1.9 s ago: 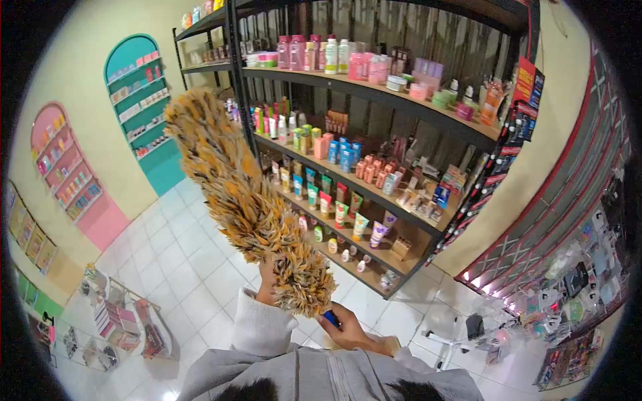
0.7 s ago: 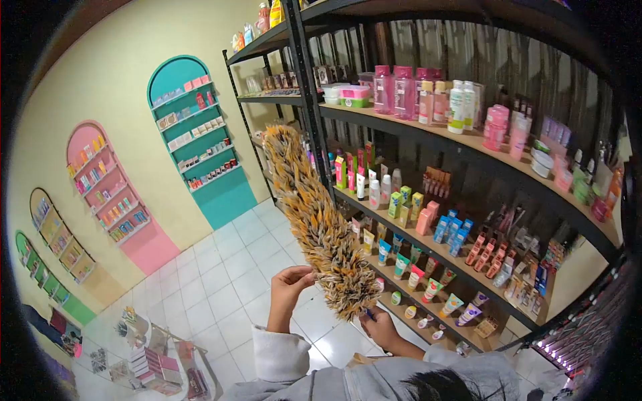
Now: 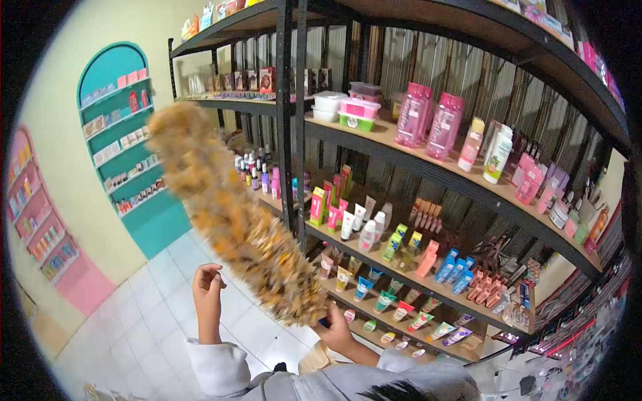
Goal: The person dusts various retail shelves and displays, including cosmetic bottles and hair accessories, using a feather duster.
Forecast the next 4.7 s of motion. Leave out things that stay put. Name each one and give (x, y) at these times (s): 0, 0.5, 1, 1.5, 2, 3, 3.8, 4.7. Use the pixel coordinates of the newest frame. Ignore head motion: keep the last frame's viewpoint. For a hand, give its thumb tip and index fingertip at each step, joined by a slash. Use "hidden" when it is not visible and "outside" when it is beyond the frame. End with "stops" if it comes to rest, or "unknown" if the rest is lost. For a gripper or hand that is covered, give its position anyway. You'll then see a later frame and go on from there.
orange and grey feather duster: (241, 221) (324, 168) (322, 134) (344, 114) (362, 129) (400, 160) (400, 232) (400, 237)
left hand: (220, 277)/(219, 267) (228, 216)/(230, 212) (289, 163)/(298, 157) (320, 123)/(329, 111) (320, 110)/(318, 95) (326, 115)/(309, 88) (339, 114)/(342, 97) (336, 113)/(340, 99)
right hand: (308, 320)/(312, 302) (294, 258)/(300, 253) (303, 232)/(302, 221) (307, 194)/(321, 184) (315, 187)/(339, 178) (319, 248)/(331, 233) (385, 384)/(370, 356) (376, 386)/(371, 357)

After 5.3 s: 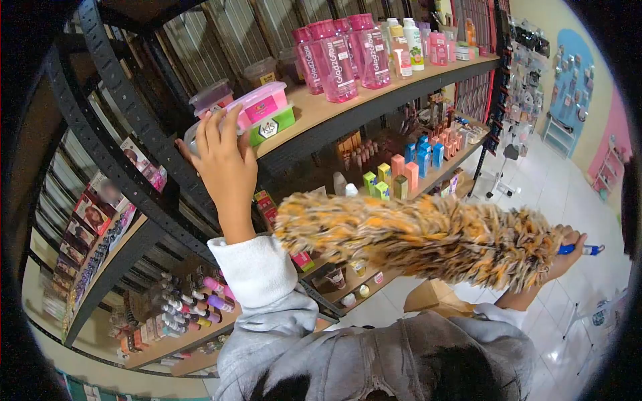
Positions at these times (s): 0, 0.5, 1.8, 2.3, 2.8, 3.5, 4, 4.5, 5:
orange and grey feather duster: (426, 239) (470, 164) outside hidden outside (60, 304) (63, 327) (56, 317) (60, 311)
right hand: (583, 236)/(566, 247) (587, 249)/(575, 232) outside/(206, 396) outside (128, 378)/(119, 376) (87, 346)/(79, 336) (71, 354)/(65, 345) (64, 354)/(57, 348) (70, 363)/(63, 355)

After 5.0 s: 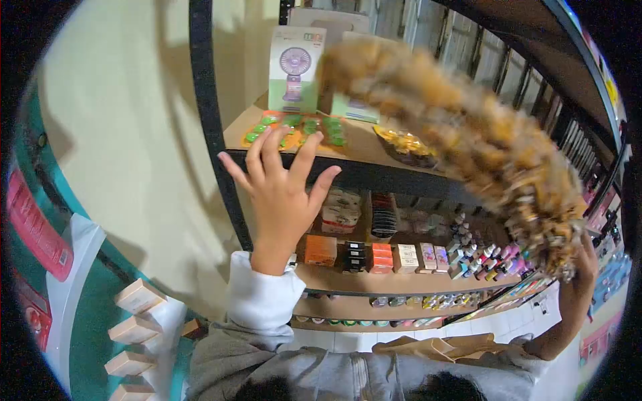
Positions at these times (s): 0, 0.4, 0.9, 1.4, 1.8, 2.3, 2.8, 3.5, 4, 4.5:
orange and grey feather duster: (480, 140) (536, 176) (551, 205) (546, 203) (556, 211) (562, 218) (573, 227) (576, 218) (564, 218) (571, 230)
left hand: (333, 169)/(315, 137) (382, 172)/(378, 136) (411, 193)/(408, 159) (458, 206)/(460, 171) (449, 205)/(448, 169) (493, 222)/(490, 188) (500, 225)/(497, 188) (508, 209)/(500, 182) (532, 221)/(528, 190) (550, 216)/(547, 185)
right hand: (565, 260)/(570, 239) (582, 294)/(592, 267) (583, 317)/(592, 288) (582, 316)/(590, 284) (584, 319)/(593, 283) (580, 323)/(593, 287) (583, 326)/(596, 294) (591, 308)/(600, 276) (588, 298)/(594, 270) (591, 301)/(597, 278)

